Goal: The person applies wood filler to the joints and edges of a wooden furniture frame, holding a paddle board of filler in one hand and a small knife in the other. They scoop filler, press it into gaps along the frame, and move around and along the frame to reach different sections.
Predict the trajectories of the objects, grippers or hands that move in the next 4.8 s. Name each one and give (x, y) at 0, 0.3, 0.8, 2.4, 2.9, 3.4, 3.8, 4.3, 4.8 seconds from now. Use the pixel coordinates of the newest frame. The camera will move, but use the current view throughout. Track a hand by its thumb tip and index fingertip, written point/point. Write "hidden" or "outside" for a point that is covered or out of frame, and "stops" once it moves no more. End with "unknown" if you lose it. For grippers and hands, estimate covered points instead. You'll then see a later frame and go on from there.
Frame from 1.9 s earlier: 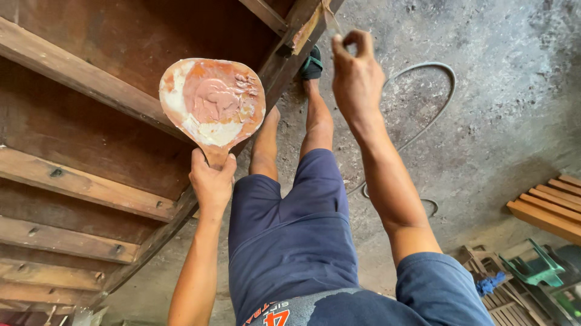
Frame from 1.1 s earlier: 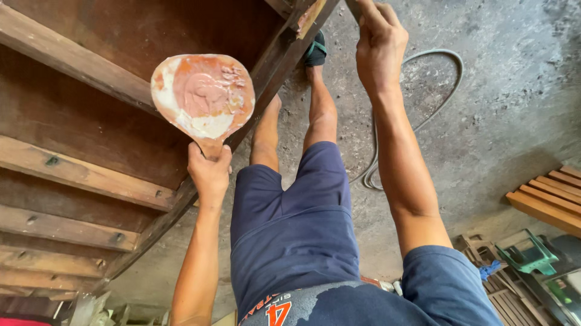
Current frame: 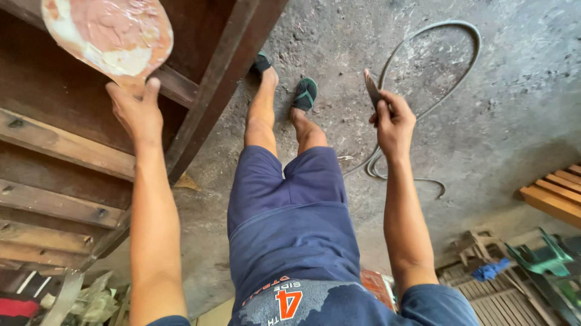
wooden paddle board with pink filler: (111, 33) (119, 40) (178, 66) hidden hidden (184, 130) (114, 219) (82, 259) (108, 247)
small knife: (373, 91) (401, 146) (417, 203) (373, 191) (376, 225) (382, 261) (370, 237) (364, 233) (363, 230)
left hand: (157, 71)/(128, 75) (165, 72)/(127, 43) (195, 61)/(191, 47) unknown
right hand: (379, 97)/(377, 88) (405, 148)/(404, 140) (416, 205)/(420, 197) (369, 181)/(370, 173) (376, 215)/(381, 211) (385, 258)/(389, 253) (373, 235)/(378, 227) (376, 226)/(383, 219) (373, 222)/(378, 214)

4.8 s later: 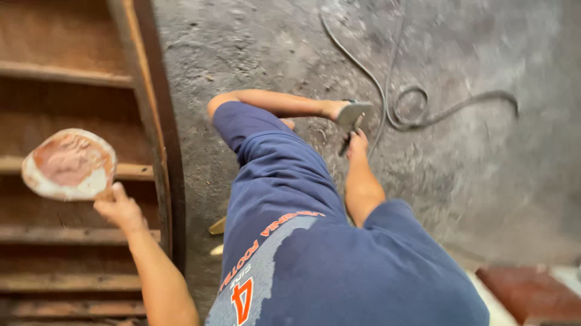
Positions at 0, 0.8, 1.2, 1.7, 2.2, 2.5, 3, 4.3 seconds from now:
wooden paddle board with pink filler: (71, 166) (178, 191) (246, 144) (240, 146) (250, 71) (255, 69) (251, 81) (228, 95)
small knife: (351, 134) outside outside outside (230, 8) (227, 31) (229, 20) outside
left hand: (108, 170)/(94, 175) (202, 180)/(204, 186) (263, 131)/(267, 140) (256, 134)/(259, 143) (262, 61)/(265, 66) (267, 58)/(271, 64) (261, 69)/(264, 74) (250, 87)/(254, 98)
right hand: (352, 118)/(355, 109) outside outside outside (224, 7)/(220, 12) (224, 29)/(220, 35) (225, 21)/(223, 20) outside

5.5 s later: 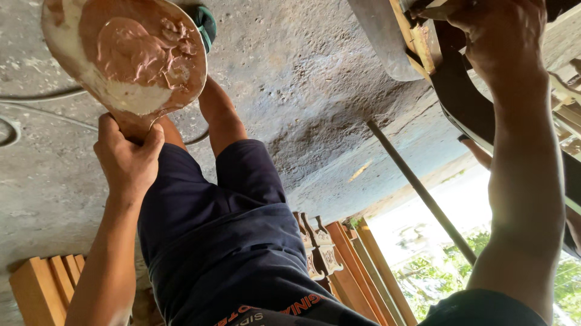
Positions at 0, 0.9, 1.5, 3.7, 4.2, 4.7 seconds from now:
wooden paddle board with pink filler: (127, 54) (144, 52) (139, 51) (137, 65) (134, 63) (144, 58)
left hand: (157, 125)/(132, 124) (168, 118)/(139, 114) (164, 121)/(137, 115) (162, 129)/(136, 125) (159, 124)/(132, 121) (161, 121)/(134, 115)
right hand: (470, 23)/(453, 24) (471, 25)/(451, 28) (478, 19)/(457, 22) (481, 31)/(467, 35) (472, 48)/(463, 54) (462, 57)/(457, 68)

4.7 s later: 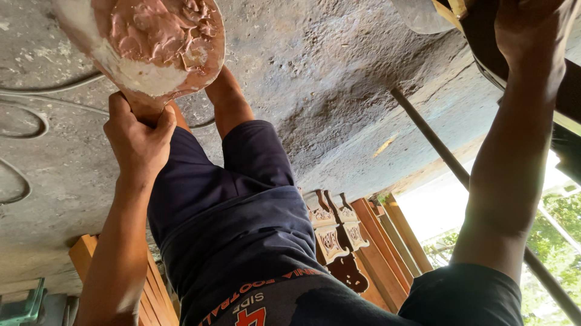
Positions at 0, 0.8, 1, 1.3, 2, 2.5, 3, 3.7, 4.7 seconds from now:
wooden paddle board with pink filler: (142, 36) (136, 33) (133, 29) (134, 22) (221, 60) (160, 186) (188, 182) (133, 236) outside
small knife: hidden hidden hidden hidden (332, 158) (332, 179) (329, 194) (386, 162) outside
left hand: (168, 105)/(140, 100) (166, 106)/(139, 101) (164, 102)/(136, 99) (164, 101)/(134, 96) (209, 132)/(179, 118) (169, 221)/(144, 211) (197, 212)/(182, 207) (182, 242)/(176, 242) outside
right hand: outside/(507, 12) outside/(482, 14) (466, 2)/(453, 7) (428, 16)/(420, 8) (320, 151)/(327, 151) (326, 176)/(318, 171) (325, 190)/(320, 187) (382, 154)/(371, 157) outside

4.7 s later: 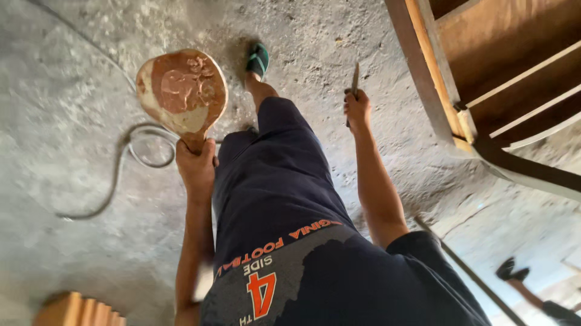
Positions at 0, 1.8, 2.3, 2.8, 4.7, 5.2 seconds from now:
wooden paddle board with pink filler: (182, 92) outside outside outside outside outside
small knife: (355, 81) (303, 7) (313, 11) (308, 21) outside outside
left hand: (212, 134)/(201, 135) outside (297, 3)/outside (290, 12)/(290, 4) outside outside

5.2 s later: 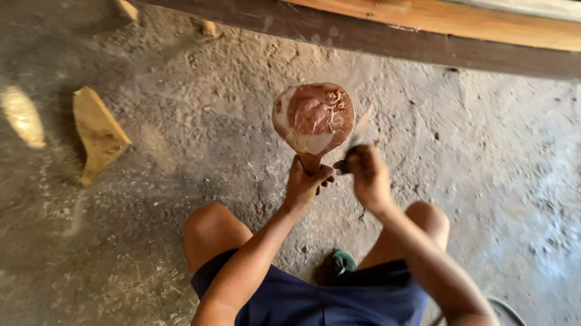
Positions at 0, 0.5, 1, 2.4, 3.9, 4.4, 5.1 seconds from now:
wooden paddle board with pink filler: (314, 120) (301, 117) (301, 113) (298, 127) (325, 138) (327, 130) (309, 127)
small knife: (357, 136) hidden hidden (397, 94) hidden hidden hidden
left hand: (334, 163)/(319, 155) (328, 148)/(313, 150) (324, 145)/(308, 142) (308, 159)/(299, 159) (350, 166)/(325, 161) (355, 153)/(332, 150) (341, 151)/(316, 145)
right hand: (356, 160)/(353, 154) (483, 34)/(461, 31) (532, 56)/(511, 46) (416, 110)/(419, 105) unknown

